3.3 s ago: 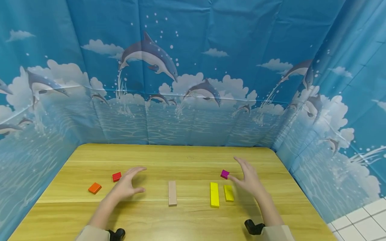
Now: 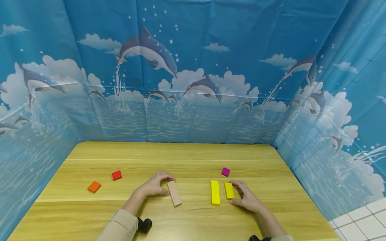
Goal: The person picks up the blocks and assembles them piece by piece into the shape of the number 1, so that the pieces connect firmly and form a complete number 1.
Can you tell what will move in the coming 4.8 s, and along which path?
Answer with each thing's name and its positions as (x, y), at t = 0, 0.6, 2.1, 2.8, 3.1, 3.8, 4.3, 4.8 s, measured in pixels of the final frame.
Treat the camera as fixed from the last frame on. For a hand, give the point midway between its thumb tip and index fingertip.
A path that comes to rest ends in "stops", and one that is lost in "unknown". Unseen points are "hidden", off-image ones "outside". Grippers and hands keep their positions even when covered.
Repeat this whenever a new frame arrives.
long natural wood block: (174, 193) (177, 193) (176, 199) (176, 207) (177, 210) (178, 214) stops
left hand: (179, 187) (178, 188) (175, 199) (175, 209) (175, 211) (176, 215) stops

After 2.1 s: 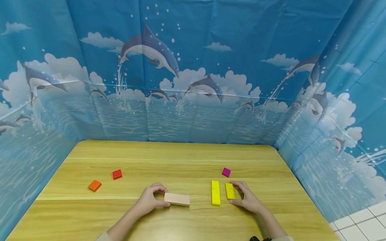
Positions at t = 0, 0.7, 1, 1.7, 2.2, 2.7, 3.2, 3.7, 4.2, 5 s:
long natural wood block: (177, 199) (177, 207) (177, 210) (178, 214) stops
short yellow block: (230, 191) (230, 191) (230, 191) (230, 191) (230, 191) (231, 191) (231, 190) (226, 186) (212, 183) (191, 189)
left hand: (175, 199) (175, 208) (176, 211) (176, 215) stops
right hand: (235, 191) (235, 191) (235, 191) (235, 191) (235, 191) (236, 191) (237, 190) (232, 186) (219, 184) (197, 189)

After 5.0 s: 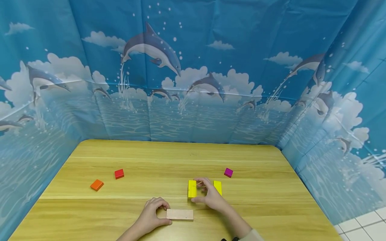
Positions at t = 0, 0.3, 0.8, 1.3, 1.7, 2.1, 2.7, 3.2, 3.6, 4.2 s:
short yellow block: (192, 189) (188, 191) (185, 194) (184, 194) (183, 195) (182, 197) stops
right hand: (199, 189) (194, 192) (190, 194) (189, 195) (190, 191) (189, 194) (188, 196) (187, 196) (188, 196) (193, 188)

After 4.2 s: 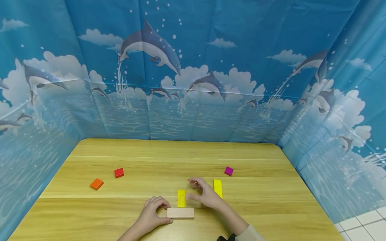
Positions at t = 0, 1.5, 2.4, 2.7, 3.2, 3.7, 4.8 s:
right hand: (193, 188) (224, 187) (225, 190) (226, 190) (225, 191) (226, 190) (222, 184)

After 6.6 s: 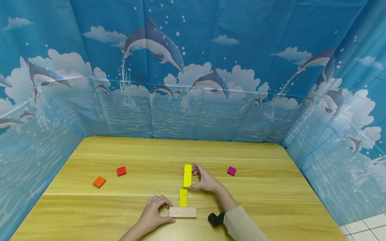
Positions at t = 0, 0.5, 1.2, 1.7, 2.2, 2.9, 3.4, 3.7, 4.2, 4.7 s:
right hand: (196, 175) (193, 175) (193, 176) (193, 173) (192, 174) (192, 175) (192, 175) (193, 174) (210, 165) (232, 163)

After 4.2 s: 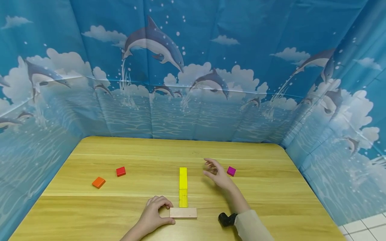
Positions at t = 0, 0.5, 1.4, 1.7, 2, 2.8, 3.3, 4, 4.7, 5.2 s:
small magenta block: (231, 171) (231, 171) (232, 171) (231, 171) (231, 171) (231, 170) (231, 169) (220, 161) (205, 160) (194, 161)
right hand: (210, 165) (231, 163) (238, 169) (239, 170) (239, 171) (239, 172) (239, 169) (227, 161) (211, 160) (201, 160)

